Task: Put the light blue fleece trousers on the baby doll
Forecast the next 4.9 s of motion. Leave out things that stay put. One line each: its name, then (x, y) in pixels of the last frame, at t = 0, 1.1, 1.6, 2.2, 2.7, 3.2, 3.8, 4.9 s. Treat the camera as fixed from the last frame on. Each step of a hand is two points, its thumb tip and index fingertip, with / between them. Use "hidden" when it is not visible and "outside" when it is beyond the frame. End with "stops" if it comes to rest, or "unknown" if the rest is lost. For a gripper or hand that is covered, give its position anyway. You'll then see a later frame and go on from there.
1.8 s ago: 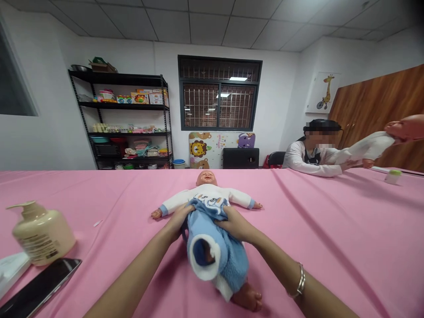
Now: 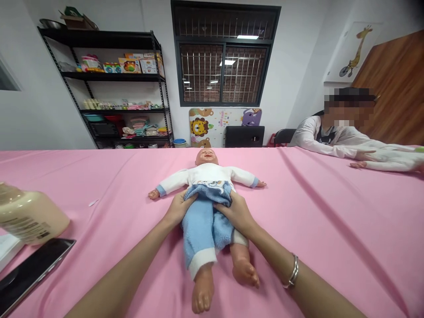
light blue fleece trousers: (207, 219) (206, 228) (204, 229) (211, 234) (208, 233) (207, 228) (206, 227) (213, 232)
left hand: (199, 192)/(202, 195) (224, 233)/(210, 226) (214, 221)/(213, 222) (216, 234)/(223, 236) (211, 223)/(208, 231) (217, 205)/(214, 207) (213, 192)/(213, 192) (222, 200)/(214, 197)
right hand: (216, 202)/(216, 194) (226, 194)/(220, 191) unknown

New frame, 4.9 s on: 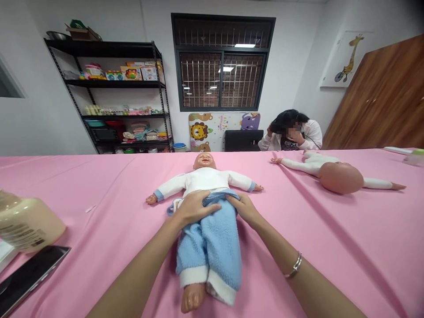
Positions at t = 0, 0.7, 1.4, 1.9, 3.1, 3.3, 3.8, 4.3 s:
light blue fleece trousers: (209, 238) (209, 240) (208, 231) (209, 233) (218, 230) (220, 232) (215, 230) (215, 229)
left hand: (219, 205)/(212, 202) (215, 200)/(211, 200) (209, 197)/(210, 199) (210, 197)/(210, 200) (222, 206)/(217, 202) (226, 216)/(222, 206) (215, 202)/(218, 204) (211, 198)/(210, 200)
right hand: (224, 195)/(226, 204) (219, 205)/(217, 199) (220, 203)/(222, 204) (224, 214)/(223, 209) (228, 206)/(227, 202) (230, 202)/(234, 204) (225, 204)/(222, 202) (227, 199)/(221, 197)

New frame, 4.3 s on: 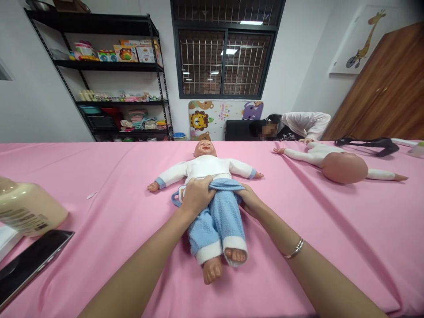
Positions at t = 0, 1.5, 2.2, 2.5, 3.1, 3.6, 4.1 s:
light blue fleece trousers: (216, 216) (216, 207) (219, 207) (218, 206) (206, 221) (205, 217) (202, 210)
left hand: (213, 186)/(211, 188) (193, 176)/(189, 184) (195, 180)/(193, 181) (202, 192)/(200, 179) (194, 183)/(195, 182) (189, 184)/(188, 193) unknown
right hand: (228, 187)/(223, 185) (239, 182)/(236, 172) (236, 182)/(233, 184) (232, 185)/(229, 179) (223, 193)/(222, 195) (225, 187)/(224, 190) (228, 183)/(222, 182)

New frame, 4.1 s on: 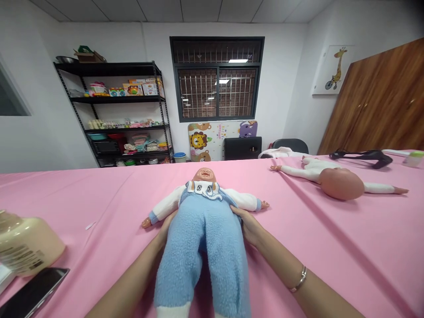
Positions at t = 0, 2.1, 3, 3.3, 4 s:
light blue fleece trousers: (204, 237) (227, 251) (226, 250) (225, 249) (222, 251)
baby doll in white top with blue cuffs: (205, 201) (217, 213) stops

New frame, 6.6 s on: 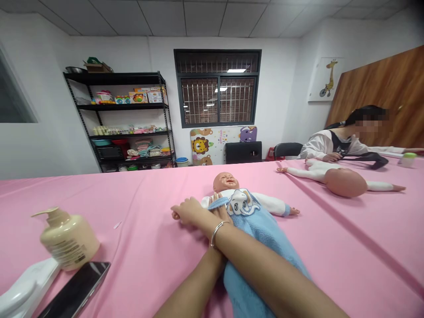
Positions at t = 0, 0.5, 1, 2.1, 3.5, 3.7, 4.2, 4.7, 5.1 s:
light blue fleece trousers: (258, 243) (256, 254) (252, 244) (251, 251) (252, 249) (253, 248) (244, 245) (238, 245) (248, 239)
left hand: (226, 212)/(225, 194) (221, 207)/(213, 189) (221, 208)/(222, 195) (220, 205)/(221, 196) (174, 207)/(172, 202) (188, 200)/(189, 195) (208, 195)/(211, 204) (206, 200)/(202, 202) (267, 204)/(267, 206)
right hand: (182, 214)/(178, 209) (210, 195)/(213, 200) (173, 230)/(172, 226) (204, 199)/(207, 200) (229, 196)/(223, 185) (241, 184)/(241, 171) (262, 207)/(263, 214) (262, 204)/(263, 199) (269, 200)/(264, 194)

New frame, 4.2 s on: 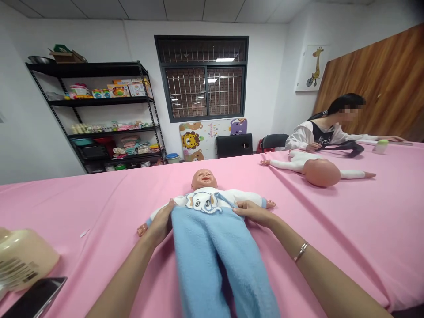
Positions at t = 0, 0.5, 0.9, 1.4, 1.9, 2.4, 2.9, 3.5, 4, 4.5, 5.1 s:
light blue fleece trousers: (215, 249) (214, 247) (221, 241) (218, 245) (219, 243) (219, 244) (220, 246) (224, 256) (227, 261) (218, 255) (221, 244)
baby doll in white top with blue cuffs: (207, 208) (207, 208) (207, 208) (207, 207) (212, 203) (214, 203) (213, 205) (215, 208) (212, 209) (203, 209) (210, 205)
left hand: (176, 199)/(182, 209) (177, 204)/(173, 206) (239, 205)/(240, 206) (229, 196)/(228, 186) (228, 196)/(228, 187) (228, 198)/(231, 185) (234, 200)/(235, 186) (232, 203)/(228, 201) (236, 204)/(236, 194) (214, 177)/(207, 159) (192, 203)/(192, 214)
right hand: (233, 208)/(237, 215) (239, 202)/(240, 197) (243, 199)/(239, 192) (251, 205)/(257, 195) (249, 187)/(259, 172) (248, 183)/(243, 174) (239, 189)/(229, 192) (239, 194)/(235, 202) (233, 183)/(234, 192) unknown

